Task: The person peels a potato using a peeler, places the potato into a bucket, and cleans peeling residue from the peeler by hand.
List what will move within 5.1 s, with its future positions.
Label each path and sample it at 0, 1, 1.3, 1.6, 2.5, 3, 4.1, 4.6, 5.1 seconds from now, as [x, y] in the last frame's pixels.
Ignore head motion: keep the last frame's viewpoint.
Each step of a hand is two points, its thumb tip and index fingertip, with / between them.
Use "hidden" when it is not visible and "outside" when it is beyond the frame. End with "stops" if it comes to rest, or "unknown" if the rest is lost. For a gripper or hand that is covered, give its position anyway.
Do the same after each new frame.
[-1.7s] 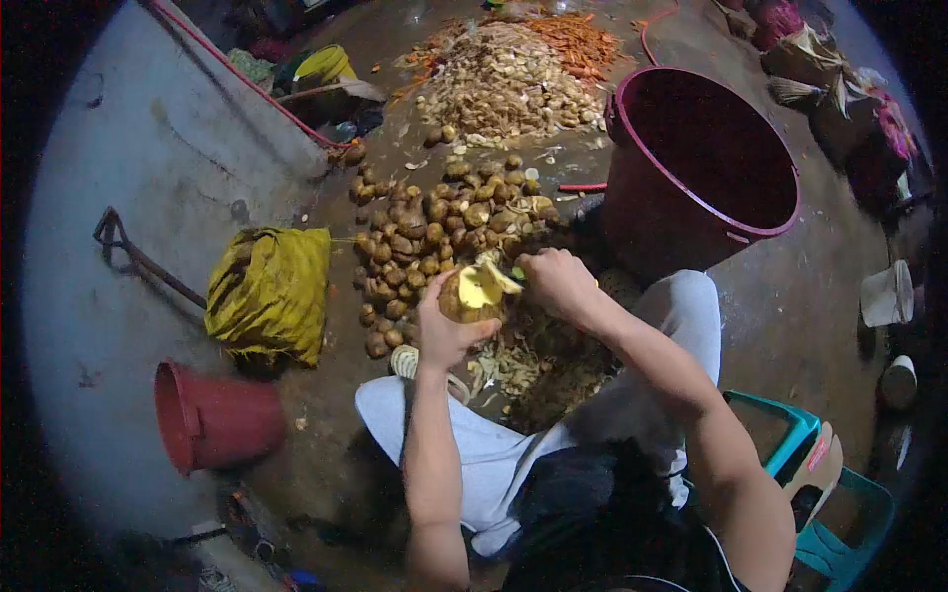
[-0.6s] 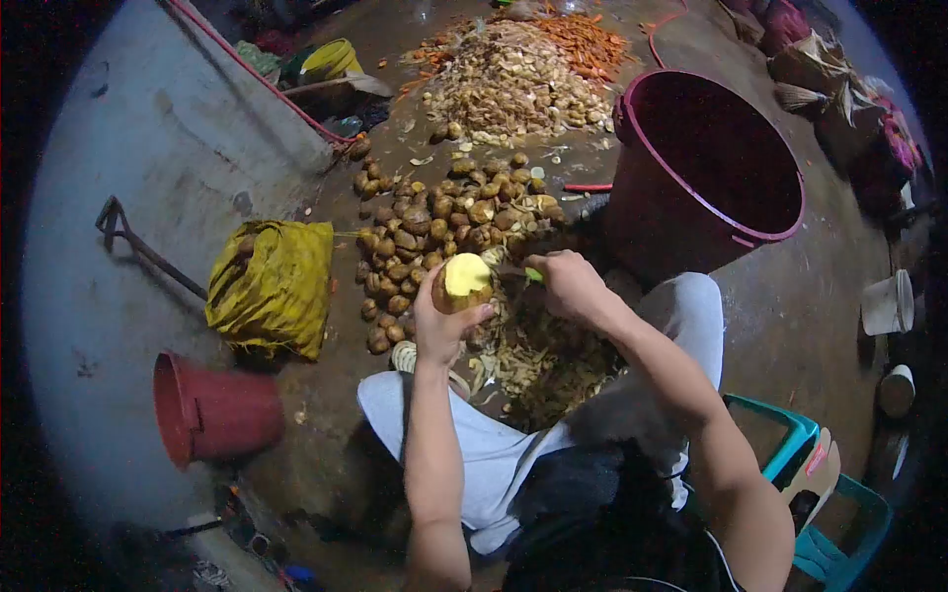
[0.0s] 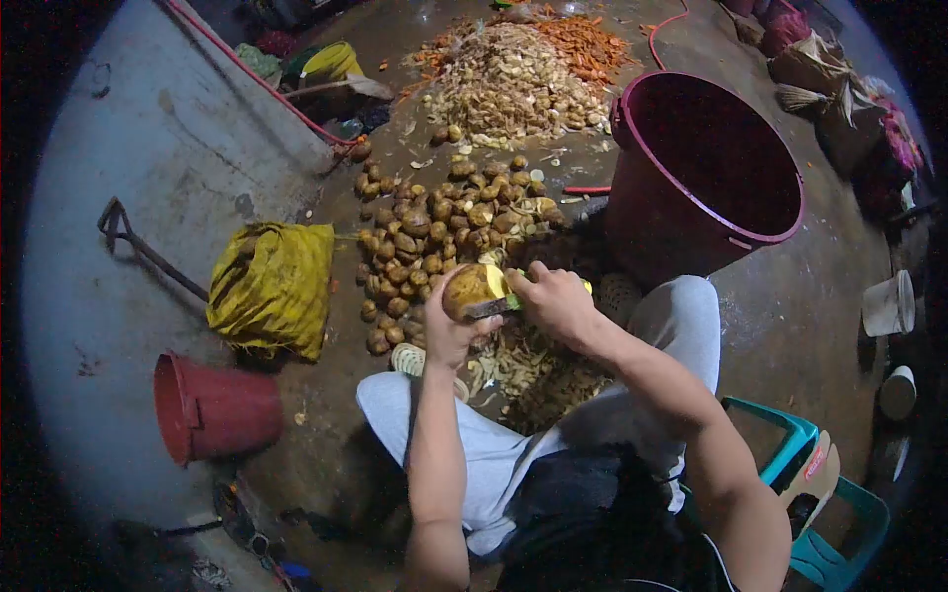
large potato: [474, 292] [483, 301] [457, 285] [444, 284] [464, 281] [475, 275] [495, 315] [480, 291] [501, 313]
green-handled knife: [507, 303] [521, 276] [543, 260] [533, 273] [542, 257] [579, 220] [588, 197] [572, 227] [597, 196]
green Y-shaped peeler: hidden hidden hidden hidden [517, 290] [538, 270] [544, 243] [515, 268] [549, 248]
left hand: [501, 319]/[468, 267] [503, 331]/[482, 276] [431, 303]/[444, 263] [409, 288]/[439, 265] [427, 291]/[448, 265] [443, 293]/[467, 270] [499, 343]/[491, 285] [491, 322]/[483, 275] [508, 343]/[493, 287]
right hand: [528, 296]/[513, 278] [540, 287]/[535, 281] [555, 283]/[537, 257] [550, 286]/[530, 264] [541, 278]/[545, 254] [541, 248]/[549, 237] [564, 213]/[562, 202] [542, 225]/[534, 216] [562, 222]/[555, 204]

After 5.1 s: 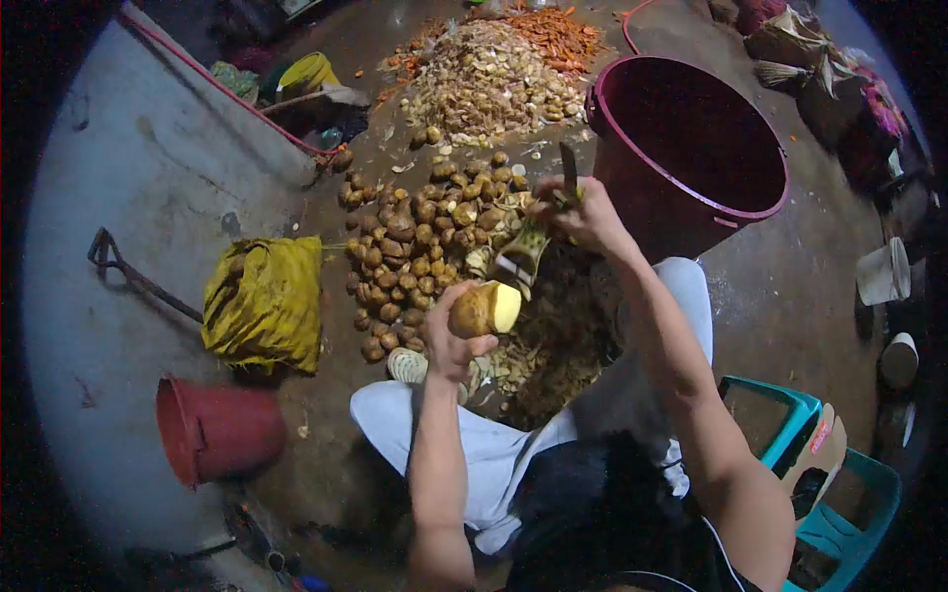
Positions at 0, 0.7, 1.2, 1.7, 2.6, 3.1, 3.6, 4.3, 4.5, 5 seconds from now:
large potato: [486, 311] [470, 286] [453, 283] [444, 283] [444, 285] [444, 287] [451, 285] [455, 296] [452, 282] [443, 284]
green-handled knife: [573, 186] [555, 231] [555, 209] [479, 296] [493, 271] [508, 246] [540, 222] [570, 186] [547, 231] [477, 296]
green Y-shaped peeler: [529, 243] [495, 267] [499, 255] hidden hidden hidden [487, 265] [520, 216] [484, 267] hidden
left hand: [495, 341]/[477, 286] [464, 313]/[453, 267] [437, 309]/[443, 281] [458, 314]/[427, 277] [454, 312]/[438, 271] [450, 318]/[449, 267] [459, 313]/[442, 274] [434, 329]/[442, 279] [441, 315]/[443, 274] [450, 312]/[426, 276]
right hand: [540, 215]/[532, 197] [514, 234]/[519, 213] [513, 225]/[517, 207] [509, 292]/[496, 270] [521, 277]/[512, 262] [525, 256]/[513, 245] [505, 228]/[502, 217] [543, 197]/[529, 193] [516, 231]/[511, 214] [506, 297]/[482, 264]

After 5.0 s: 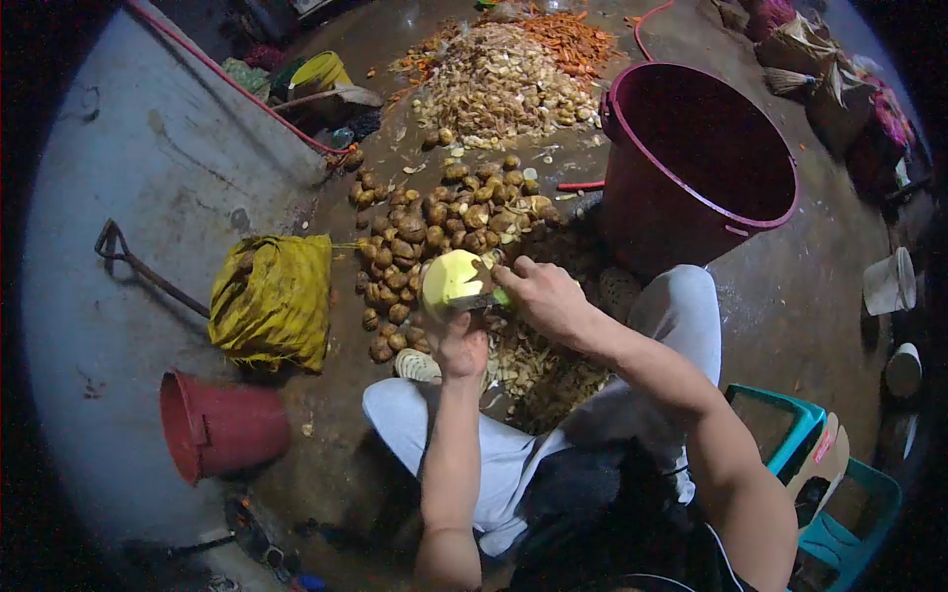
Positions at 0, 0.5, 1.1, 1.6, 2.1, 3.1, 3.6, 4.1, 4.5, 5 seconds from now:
large potato: [458, 286] [464, 283] [465, 284] [461, 293] [495, 308] [476, 295] [484, 296] [475, 288] [473, 286] [463, 288]
green-handled knife: [490, 299] [512, 261] [499, 283] [571, 209] [586, 177] [569, 224] [570, 199] [581, 194] [564, 230] [590, 196]
green Y-shaped peeler: hidden hidden hidden [531, 256] [544, 233] [509, 273] [525, 251] [526, 246] [500, 272] [529, 238]
left hand: [464, 314]/[440, 277] [450, 313]/[449, 274] [451, 314]/[442, 276] [487, 325]/[436, 268] [516, 331]/[483, 286] [470, 335]/[462, 267] [451, 338]/[469, 272] [440, 330]/[471, 270] [440, 314]/[458, 273] [426, 333]/[455, 269]
right hand: [519, 300]/[497, 267] [532, 266]/[527, 253] [528, 283]/[514, 263] [555, 225]/[544, 199] [549, 203]/[552, 192] [525, 235]/[529, 217] [532, 221]/[534, 204] [531, 210]/[535, 195] [517, 237]/[522, 214] [540, 211]/[549, 197]

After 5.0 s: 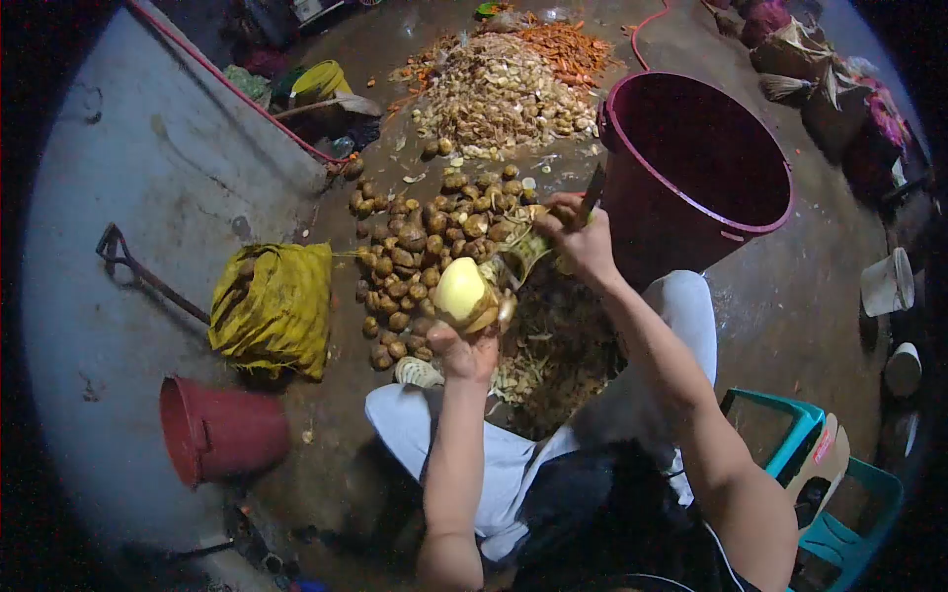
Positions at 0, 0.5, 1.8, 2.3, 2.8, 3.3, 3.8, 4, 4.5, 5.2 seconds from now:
green-handled knife: [588, 204] [552, 231] [566, 210] [551, 240] [566, 218] [589, 191] [544, 241] [581, 198] [552, 241] [560, 227]
green Y-shaped peeler: [529, 246] [508, 271] [515, 250] [493, 272] [512, 255] [533, 221] [496, 271] [531, 227] [501, 275] [510, 259]
left hand: [429, 338]/[456, 276] [482, 323]/[470, 280] [466, 334]/[455, 275] [462, 323]/[457, 270] [442, 328]/[461, 277] [438, 336]/[461, 279] [458, 328]/[456, 280] [448, 342]/[461, 279] [460, 334]/[464, 280] [422, 336]/[450, 285]
right hand: [539, 220]/[548, 206] [516, 266]/[530, 220] [531, 247]/[533, 208] [515, 272]/[516, 231] [530, 251]/[532, 219] [539, 220]/[553, 191] [515, 274]/[514, 233] [543, 227]/[554, 199] [522, 262]/[525, 227] [520, 268]/[527, 231]

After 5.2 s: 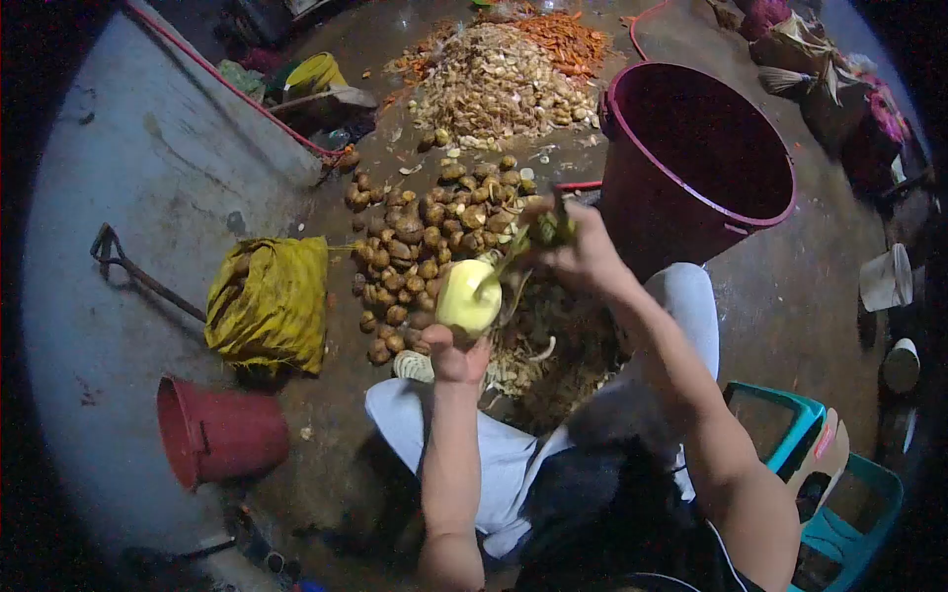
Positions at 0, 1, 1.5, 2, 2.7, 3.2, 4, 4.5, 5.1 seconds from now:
large potato: [468, 297] [459, 292] [473, 293] [493, 318] [487, 309] [497, 319] [457, 306] [448, 300] [459, 294]
green-handled knife: [563, 219] [555, 249] [585, 196] [576, 219] [570, 226] [592, 187] [566, 224] [510, 291] [499, 284]
green Y-shaped peeler: [511, 253] [489, 281] [527, 233] [528, 264] [519, 267] [544, 239] [530, 260] hidden hidden
left hand: [421, 334]/[449, 280] [400, 335]/[458, 266] [434, 309]/[461, 271] [514, 349]/[492, 290] [503, 342]/[480, 278] [513, 359]/[497, 288] [445, 338]/[439, 269] [452, 323]/[432, 273] [465, 319]/[445, 275]
right hand: [521, 262]/[529, 224] [509, 279]/[516, 240] [540, 227]/[551, 196] [537, 266]/[535, 225] [538, 262]/[536, 229] [550, 232]/[551, 199] [544, 248]/[547, 219] [535, 299]/[506, 275] [511, 300]/[511, 279]

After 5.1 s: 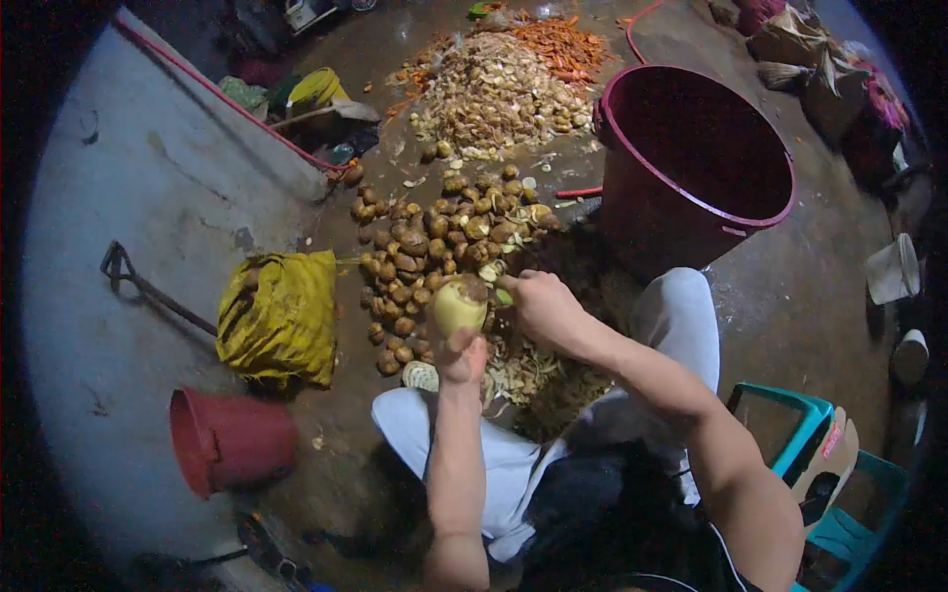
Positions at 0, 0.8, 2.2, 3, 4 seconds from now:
large potato: [459, 306] [477, 311] [471, 323] [471, 341] [451, 320]
green-handled knife: [498, 296] [511, 281] [505, 316] [517, 342] [522, 300]
left hand: [464, 331]/[446, 288] [480, 339]/[461, 282] [492, 350]/[461, 287] [484, 377]/[470, 300] [477, 341]/[445, 286]
right hand: [510, 311]/[510, 291] [525, 292]/[524, 285] [523, 317]/[495, 296] [528, 407]/[511, 383] [526, 334]/[516, 310]

